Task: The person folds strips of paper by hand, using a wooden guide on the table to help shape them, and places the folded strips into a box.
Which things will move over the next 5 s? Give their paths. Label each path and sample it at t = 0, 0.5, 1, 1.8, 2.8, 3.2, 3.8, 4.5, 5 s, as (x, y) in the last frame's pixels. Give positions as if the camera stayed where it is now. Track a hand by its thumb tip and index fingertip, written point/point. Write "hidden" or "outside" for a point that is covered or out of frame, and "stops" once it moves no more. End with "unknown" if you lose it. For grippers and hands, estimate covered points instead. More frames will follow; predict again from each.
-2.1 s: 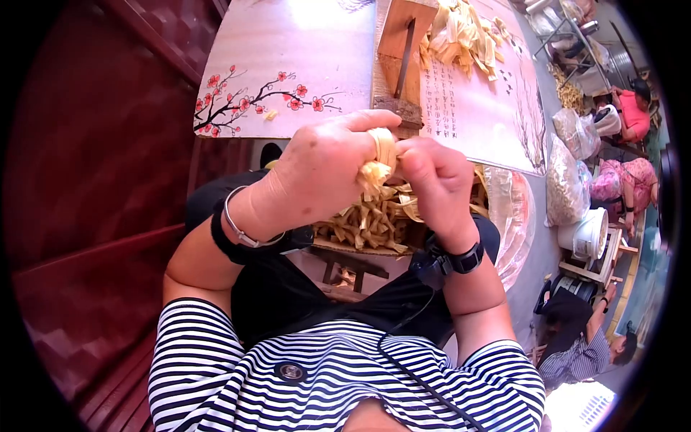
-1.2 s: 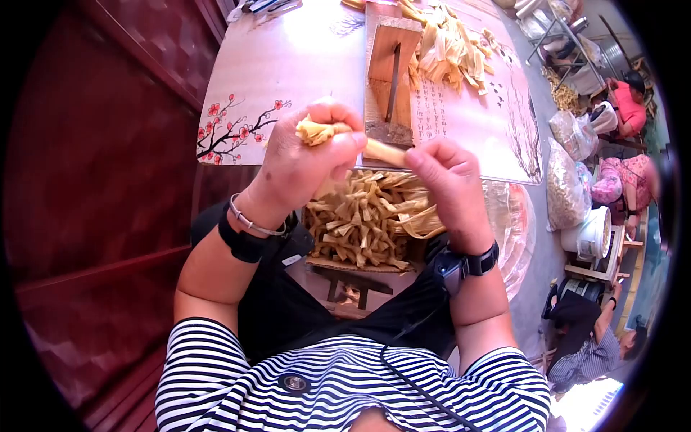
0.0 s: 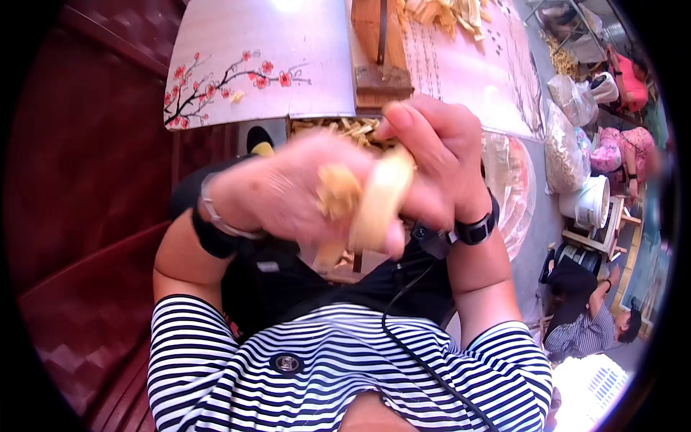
pale yellow folded strip bundle: (365, 197) (348, 119) (338, 136) (324, 56) (372, 142) (351, 129) (315, 129) (324, 74) (313, 65)
left hand: (392, 236)/(409, 206) (359, 127)/(367, 96) (352, 114)/(353, 120) (351, 48)/(352, 47) (376, 170)/(385, 151) (366, 129)/(366, 94) (329, 105)/(336, 110) (352, 68)/(352, 62) (351, 78)/(351, 74)
right hand: (383, 121)/(383, 124) (382, 94)/(369, 96) (372, 113)/(368, 145) (411, 61)/(414, 67) (383, 112)/(378, 127) (381, 103)/(373, 114) (381, 114)/(370, 155) (405, 77)/(401, 75) (438, 40)/(434, 38)

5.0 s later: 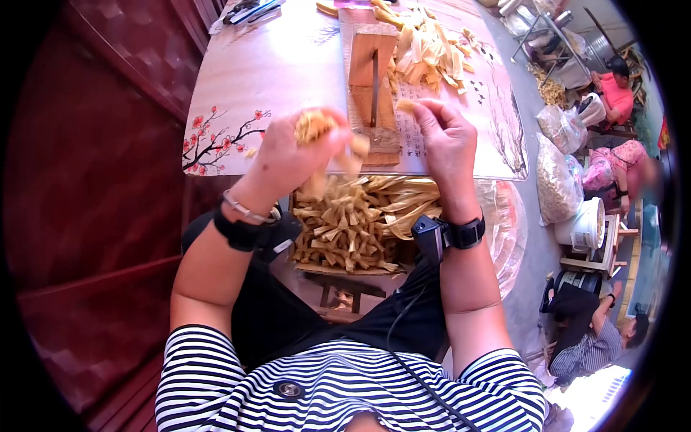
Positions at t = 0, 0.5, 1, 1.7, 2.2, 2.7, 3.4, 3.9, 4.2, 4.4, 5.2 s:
pale yellow folded strip bundle: (317, 132) (351, 212) hidden hidden hidden hidden hidden hidden hidden hidden hidden
pale yellow long folded strip: hidden hidden hidden (380, 238) (312, 258) (340, 191) (356, 201) (356, 196) (323, 177) (318, 166) (318, 161)
left hand: (349, 143)/(349, 139) (348, 225)/(359, 195) (330, 208)/(337, 197) (386, 259)/(390, 244) (265, 205)/(253, 174) (348, 168)/(369, 186) (373, 202)/(365, 178) (340, 180)/(346, 177) (345, 205)/(347, 191) (333, 165)/(330, 161) (312, 129)/(324, 120)
right hand: (422, 102)/(420, 100) (391, 141)/(398, 124) (394, 213)/(392, 205) (381, 257)/(382, 248) (280, 322)/(286, 250) (367, 182)/(371, 171) (360, 182)/(352, 186) (361, 181)/(359, 211) (352, 179)/(356, 223) (368, 170)/(369, 192) (358, 179)/(368, 178)

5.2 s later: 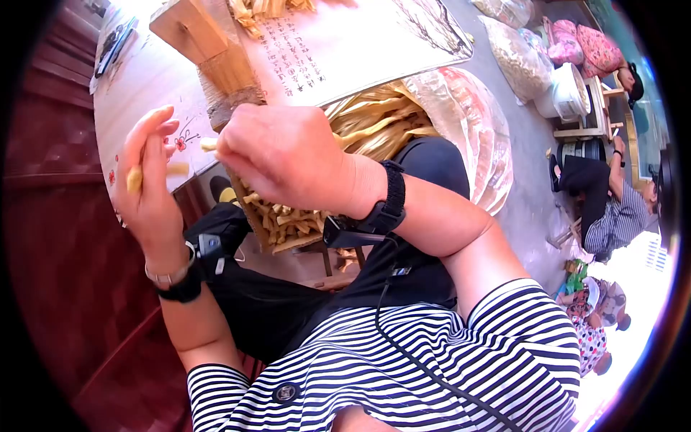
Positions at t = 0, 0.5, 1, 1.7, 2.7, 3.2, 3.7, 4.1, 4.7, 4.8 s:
pale yellow long folded strip: (178, 164) (201, 190) (198, 181) (167, 158) (176, 180) (223, 169) (209, 174) (183, 187) (181, 151) (179, 121)
left hand: (162, 135)/(172, 117) (223, 225)/(238, 199) (216, 176)/(197, 154) (168, 172)/(178, 160) (195, 150)/(210, 142) (231, 190)/(236, 157) (219, 172)/(207, 153) (165, 175)/(173, 171) (186, 142)/(181, 136) (184, 112)/(184, 107)
right hand: (227, 157)/(233, 150) (227, 154)/(259, 152) (214, 159)/(214, 160) (215, 150)/(238, 198) (214, 175)/(220, 169) (222, 150)/(237, 161) (213, 164)/(214, 158) (217, 160)/(248, 204) (235, 117)/(248, 123) (240, 83)/(255, 81)

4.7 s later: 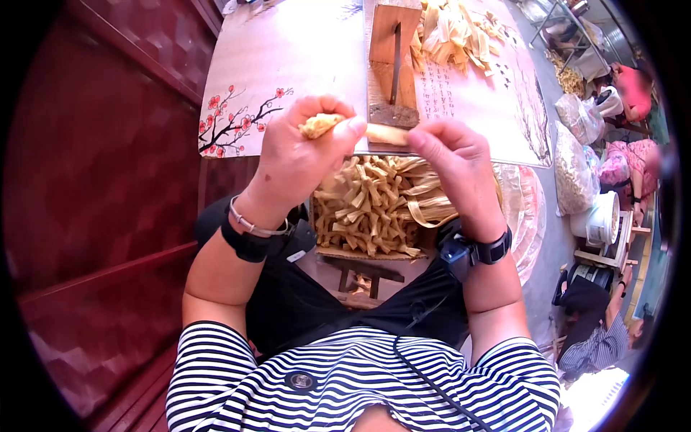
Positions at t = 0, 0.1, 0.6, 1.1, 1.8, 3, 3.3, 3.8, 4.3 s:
pale yellow long folded strip: (345, 129) (350, 102) (344, 161) (372, 243) (364, 170) (359, 96) (328, 136) (374, 235) (363, 178)
left hand: (361, 125)/(358, 117) (367, 100)/(365, 94) (370, 131)/(381, 127) (394, 267)/(403, 264) (371, 174)/(373, 158) (367, 89)/(365, 83) (355, 119)/(366, 97) (397, 256)/(404, 254) (381, 179)/(374, 160)
right hand: (411, 134)/(410, 142) (420, 109)/(425, 113) (401, 154)/(410, 152) (389, 200)/(397, 190) (380, 171)/(377, 169) (423, 93)/(435, 96) (424, 118)/(435, 119) (396, 187)/(417, 192) (389, 155)/(376, 157)

